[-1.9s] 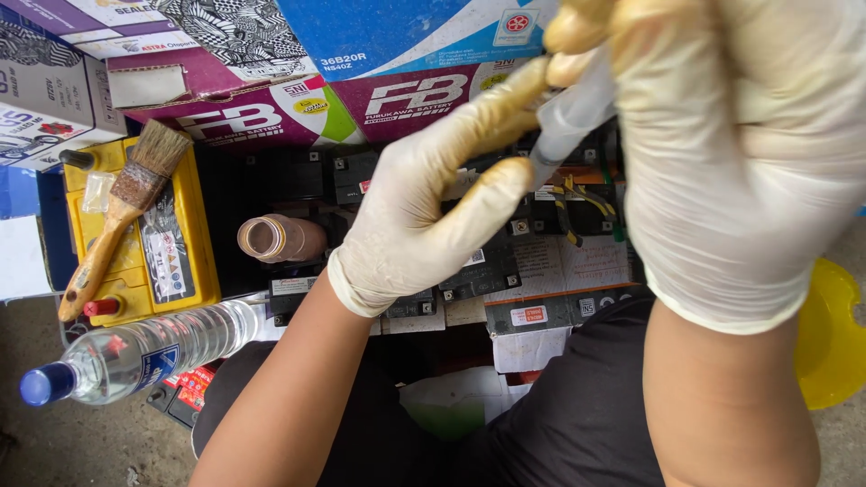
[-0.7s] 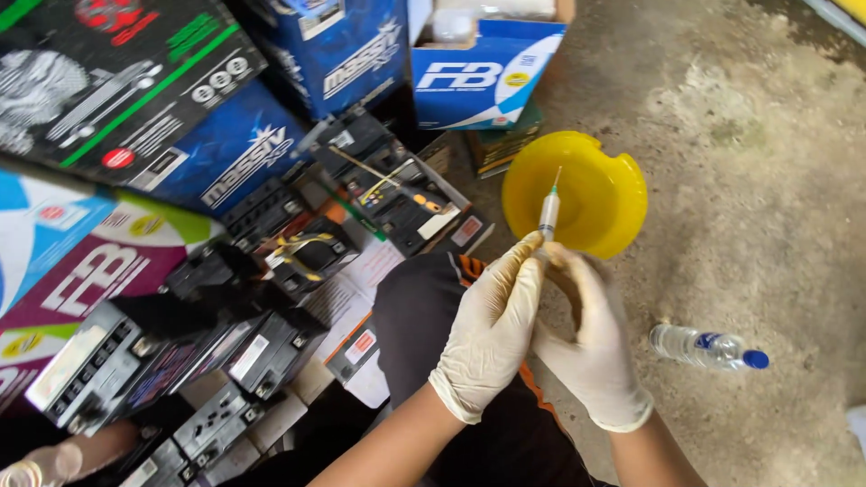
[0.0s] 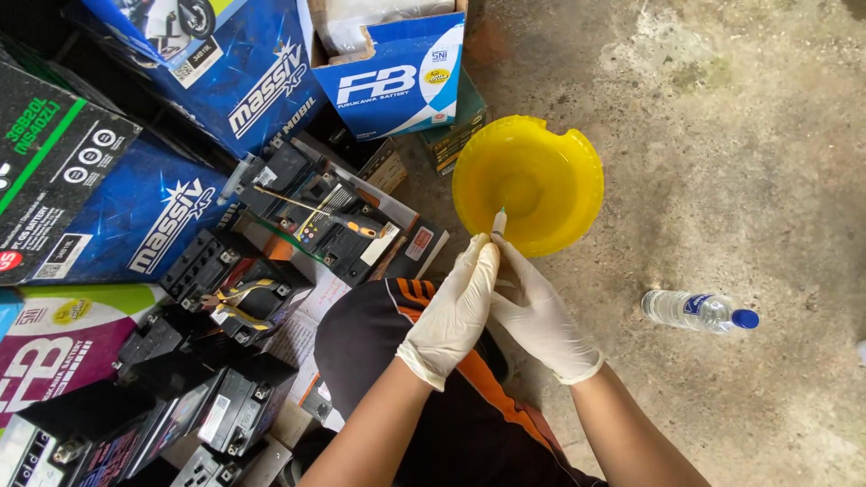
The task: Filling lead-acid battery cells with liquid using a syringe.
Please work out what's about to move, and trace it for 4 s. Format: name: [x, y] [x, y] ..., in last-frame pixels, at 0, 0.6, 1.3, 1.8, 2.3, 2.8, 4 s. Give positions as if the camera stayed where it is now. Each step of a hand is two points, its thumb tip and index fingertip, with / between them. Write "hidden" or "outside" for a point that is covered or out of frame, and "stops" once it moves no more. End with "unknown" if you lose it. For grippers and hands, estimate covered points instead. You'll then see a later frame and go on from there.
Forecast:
clear plastic syringe with needle: [498, 227] [503, 232] [496, 215] [121, 320] outside outside outside
left hand: [512, 247]/[502, 221] [521, 251]/[511, 221] [498, 240]/[501, 227] [110, 357]/[111, 307] outside outside outside
right hand: [476, 294]/[489, 234] [496, 266]/[503, 228] [486, 252]/[492, 228] [108, 306]/[93, 272] outside outside outside

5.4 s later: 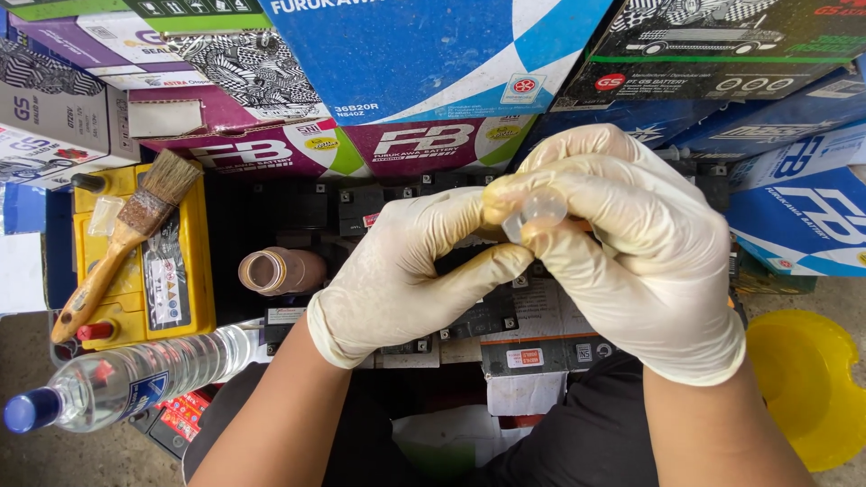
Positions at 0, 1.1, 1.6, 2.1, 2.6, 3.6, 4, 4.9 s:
clear plastic syringe with needle: [530, 218] [545, 176] [539, 172] [547, 174] [549, 174] [538, 206] [510, 203] [535, 191]
left hand: [526, 257]/[542, 222] [537, 228]/[550, 186] [538, 228]/[546, 189] [539, 232]/[551, 176] [539, 233]/[546, 194] [536, 258]/[546, 193] [523, 253]/[527, 207] [535, 248]/[547, 201]
right hand: [534, 221]/[516, 200] [558, 145]/[533, 132] [556, 131]/[531, 116] [568, 116]/[541, 96] [570, 110]/[541, 97] [546, 188]/[524, 165] [510, 193]/[488, 167] [554, 130]/[528, 118]

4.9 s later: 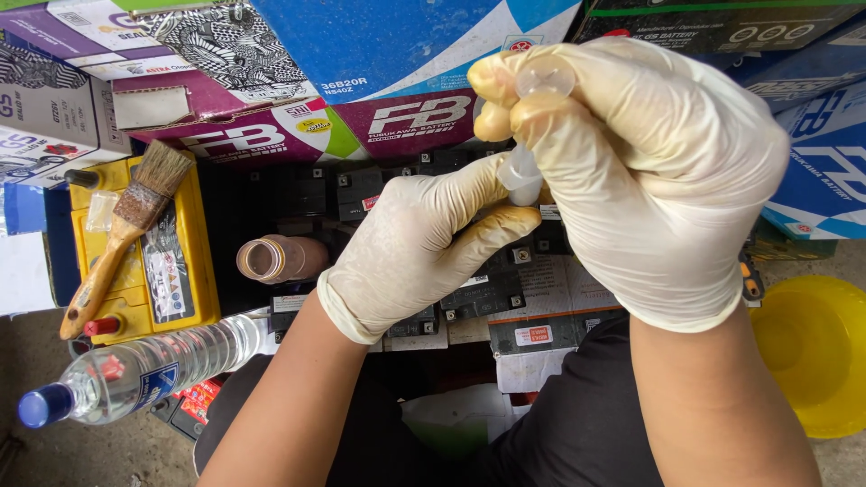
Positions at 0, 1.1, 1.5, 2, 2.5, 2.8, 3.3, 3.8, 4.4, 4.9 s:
clear plastic syringe with needle: [526, 160] [731, 170] outside outside outside [853, 408] [839, 400] [805, 380] [784, 368] [786, 361]
left hand: [531, 222]/[542, 171] [534, 245]/[534, 131] outside outside outside/[840, 407] outside/[833, 400] [857, 435]/[818, 406] [797, 394]/[763, 393] [773, 376]/[737, 375] [783, 373]/[741, 372]
right hand: [538, 86]/[512, 78] outside/[864, 22] outside [828, 475]/outside [781, 430]/[844, 404] [772, 413]/[806, 392] [776, 403]/[794, 387] [766, 399]/[783, 379] [757, 379]/[759, 361] [761, 372]/[761, 359]

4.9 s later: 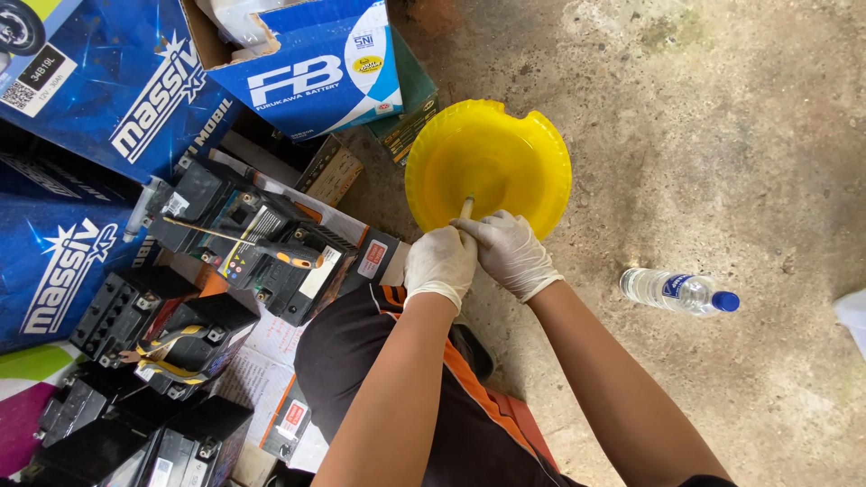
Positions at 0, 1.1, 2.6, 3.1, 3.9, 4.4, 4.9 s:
clear plastic syringe with needle: [465, 212] [466, 205] hidden [488, 191] [530, 173] [522, 133] [524, 118]
yellow plastic basin with chipped rim: [489, 173] [488, 176] [503, 186] [521, 166] [532, 152] [530, 105] [529, 87]
clear plastic jar: hidden hidden [417, 177] [417, 177] [417, 177] [396, 157] [403, 160]
left hand: [459, 233]/[456, 251] [456, 238]/[452, 256] [458, 184]/[436, 204] [462, 210]/[441, 212] [481, 202]/[460, 208] [479, 174]/[462, 183] [482, 161]/[467, 171]
right hand: [465, 236]/[457, 226] [468, 228]/[461, 216] [451, 212]/[451, 211] [483, 218]/[485, 223] [562, 234]/[566, 221] [477, 206]/[481, 196] [478, 224]/[482, 217]

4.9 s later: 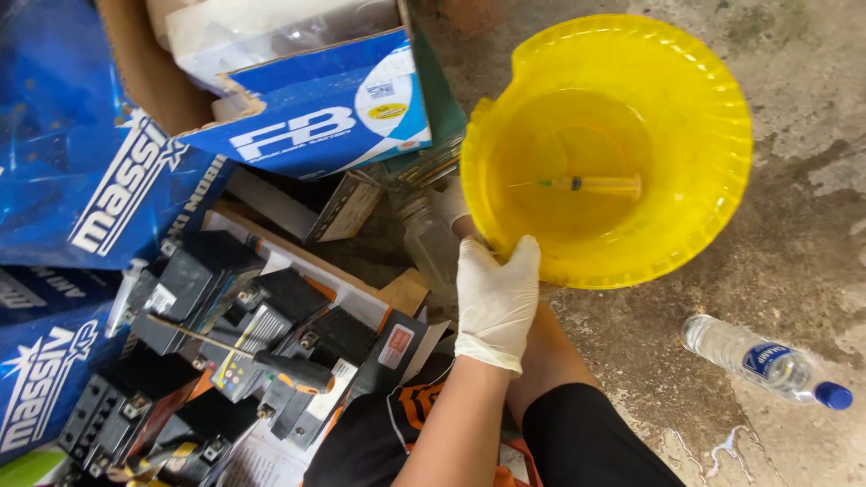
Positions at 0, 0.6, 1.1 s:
clear plastic syringe with needle: [593, 184] [574, 183] [577, 210]
yellow plastic basin with chipped rim: [606, 152] [575, 156] [578, 179]
left hand: [533, 240]/[510, 242] [513, 242]/[486, 240] [533, 255]/[498, 251]
right hand: [515, 268]/[520, 261] [532, 250]/[538, 248] [560, 270]/[567, 271]

